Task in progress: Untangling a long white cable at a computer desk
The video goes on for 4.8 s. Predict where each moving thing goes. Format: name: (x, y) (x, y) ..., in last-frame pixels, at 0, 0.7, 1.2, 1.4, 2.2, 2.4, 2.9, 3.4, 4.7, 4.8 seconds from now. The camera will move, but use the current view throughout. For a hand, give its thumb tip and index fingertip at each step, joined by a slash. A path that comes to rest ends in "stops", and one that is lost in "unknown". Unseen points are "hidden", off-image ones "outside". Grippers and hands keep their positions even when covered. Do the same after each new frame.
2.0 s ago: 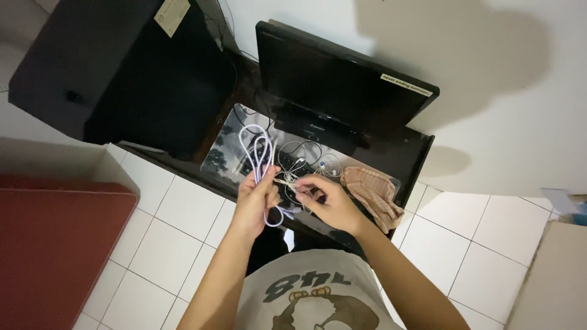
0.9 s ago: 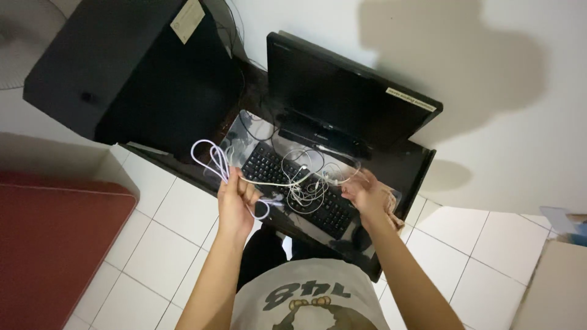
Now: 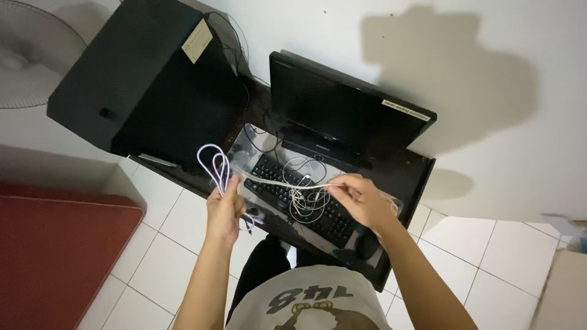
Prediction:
lavender cable: (219, 178) (270, 141) (244, 139) (195, 145) (190, 185) (191, 187) (193, 192) (274, 184) stops
cream-white charging cable: (289, 185) (300, 140) (276, 150) (255, 157) (273, 176) (276, 184) (285, 185) (297, 187) (291, 205) (291, 207)
left hand: (236, 177)/(239, 182) (289, 144)/(287, 166) (256, 143)/(265, 153) (212, 144)/(217, 153) (202, 183)/(206, 187) (202, 184)/(207, 186) (212, 181)/(208, 193) (298, 195)/(280, 204) (282, 179)/(278, 193) (283, 180)/(279, 197)
right hand: (328, 191)/(326, 190) (309, 147)/(305, 144) (288, 161)/(280, 164) (294, 168)/(292, 179) (342, 174)/(332, 178) (349, 183)/(336, 184) (344, 181)/(338, 183) (320, 183)/(309, 190) (292, 212)/(288, 205) (295, 211)/(294, 211)

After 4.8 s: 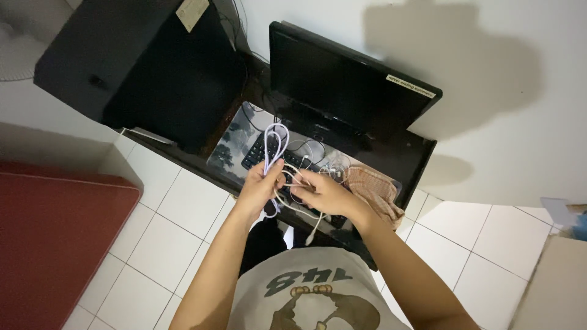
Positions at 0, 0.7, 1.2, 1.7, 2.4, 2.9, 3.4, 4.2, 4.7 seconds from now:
lavender cable: (271, 160) (279, 160) (282, 162) (279, 169) (304, 202) (263, 179) (267, 183) (273, 176) (231, 163)
cream-white charging cable: (292, 186) (295, 181) (302, 167) (299, 169) (307, 193) (264, 176) (271, 180) (280, 178) (232, 162)
white wired earphones: (307, 163) (307, 163) (307, 163) (307, 163) (307, 163) (306, 179) (300, 177) (291, 170) (293, 163)
left hand: (284, 158)/(279, 175) (288, 159)/(290, 169) (291, 165)/(301, 183) (287, 171)/(297, 180) (308, 208)/(313, 199) (274, 176)/(271, 190) (286, 183)/(275, 197) (284, 179)/(285, 184) (244, 155)/(247, 166)
right hand: (296, 189)/(295, 189) (287, 198)/(284, 180) (298, 167)/(286, 159) (291, 177)/(288, 163) (294, 161)/(293, 187) (320, 182)/(316, 174) (306, 189)/(310, 190) (329, 157)/(317, 163) (388, 138)/(381, 136)

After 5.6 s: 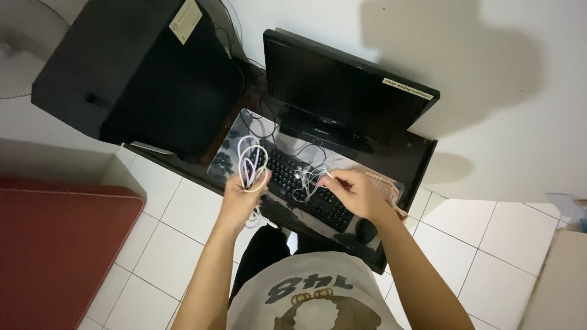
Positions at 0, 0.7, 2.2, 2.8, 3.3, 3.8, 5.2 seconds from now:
lavender cable: (248, 172) (252, 172) (268, 179) (254, 181) (263, 178) (209, 172) (241, 155)
cream-white charging cable: (253, 174) (258, 171) (277, 176) (261, 181) (270, 177) (212, 170) (252, 157)
white wired earphones: (309, 180) (331, 190) (307, 185) (322, 166) (295, 186) (291, 175) (286, 178)
left hand: (273, 171)/(269, 187) (270, 169)/(270, 182) (289, 183)/(287, 191) (281, 185)/(275, 193) (290, 175)/(286, 187) (226, 160)/(230, 176) (268, 160)/(277, 167)
right hand: (325, 182)/(323, 191) (351, 159)/(343, 183) (325, 181)/(325, 193) (405, 136)/(405, 156) (291, 202)/(289, 201) (357, 183)/(366, 192) (329, 167)/(318, 168)

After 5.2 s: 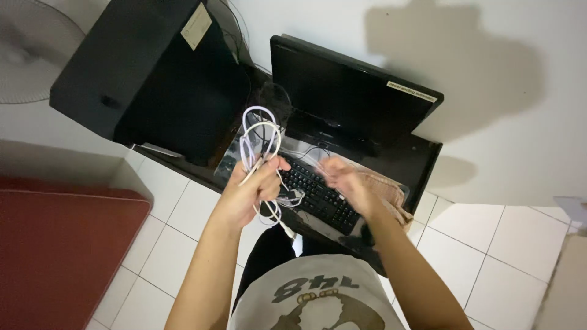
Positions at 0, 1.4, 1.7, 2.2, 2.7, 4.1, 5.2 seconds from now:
lavender cable: (250, 156) (172, 166) (177, 169) (277, 186) (290, 195) (279, 183) (262, 173)
cream-white charging cable: (260, 158) (174, 164) (179, 167) (284, 191) (299, 197) (283, 187) (266, 173)
white wired earphones: (293, 179) (277, 176) (279, 175) (313, 186) (316, 194) (312, 169) (313, 179)
left hand: (276, 160)/(285, 168) (187, 158)/(195, 164) (193, 160)/(200, 165) (305, 197)/(299, 189) (313, 200)/(310, 197) (300, 186)/(300, 202) (278, 168)/(287, 171)
right hand: (335, 169)/(324, 170) (344, 185)/(346, 188) (354, 184)/(355, 189) (319, 198)/(321, 202) (317, 186)/(320, 199) (345, 150)/(339, 163) (327, 180)/(333, 205)

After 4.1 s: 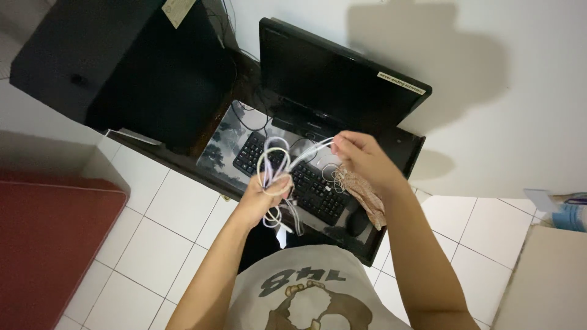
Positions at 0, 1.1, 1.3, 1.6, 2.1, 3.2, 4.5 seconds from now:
lavender cable: (269, 172) (251, 162) (244, 161) (227, 164) (267, 166) (267, 164) (272, 173)
cream-white charging cable: (273, 176) (254, 162) (244, 160) (228, 164) (267, 163) (269, 164) (275, 171)
white wired earphones: (303, 158) (303, 168) (347, 144) (336, 151) (285, 162) (280, 164) (281, 168)
left hand: (290, 176)/(290, 191) (267, 157)/(276, 160) (252, 157)/(261, 167) (238, 158)/(243, 177) (283, 157)/(288, 169) (291, 161)/(293, 168) (285, 170)/(282, 184)
right hand: (337, 140)/(330, 152) (319, 170)/(325, 195) (358, 143)/(355, 164) (344, 144)/(345, 164) (288, 186)/(282, 192) (296, 193)/(284, 179) (332, 189)/(334, 188)

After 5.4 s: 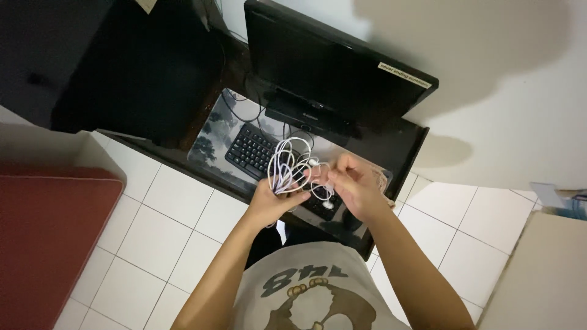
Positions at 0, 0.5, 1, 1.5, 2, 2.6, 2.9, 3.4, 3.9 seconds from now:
lavender cable: (280, 180) (271, 168) (241, 162) (225, 163) (225, 164) (262, 165) (249, 167) (244, 170) (234, 163)
cream-white charging cable: (286, 176) (279, 167) (251, 160) (236, 161) (235, 162) (274, 167) (260, 166) (255, 167) (247, 161)
white wired earphones: (292, 165) (281, 154) (244, 150) (231, 152) (230, 157) (275, 155) (261, 153) (256, 155) (244, 152)
white wired earphones: (320, 183) (317, 173) (284, 167) (302, 177) (332, 165) (306, 172) (291, 162) (299, 172) (295, 171)
left hand: (306, 196)/(296, 191) (301, 175)/(295, 173) (263, 159)/(262, 162) (247, 157)/(250, 176) (255, 160)/(251, 181) (283, 174)/(282, 178) (277, 171)/(275, 173) (271, 174)/(268, 178) (264, 186)/(257, 174)
right hand: (326, 172)/(343, 178) (329, 174)/(332, 171) (333, 171)/(334, 160) (315, 183)/(313, 177) (353, 157)/(352, 155) (343, 159)/(332, 160) (327, 164)/(329, 161) (338, 157)/(333, 163) (314, 168)/(329, 145)

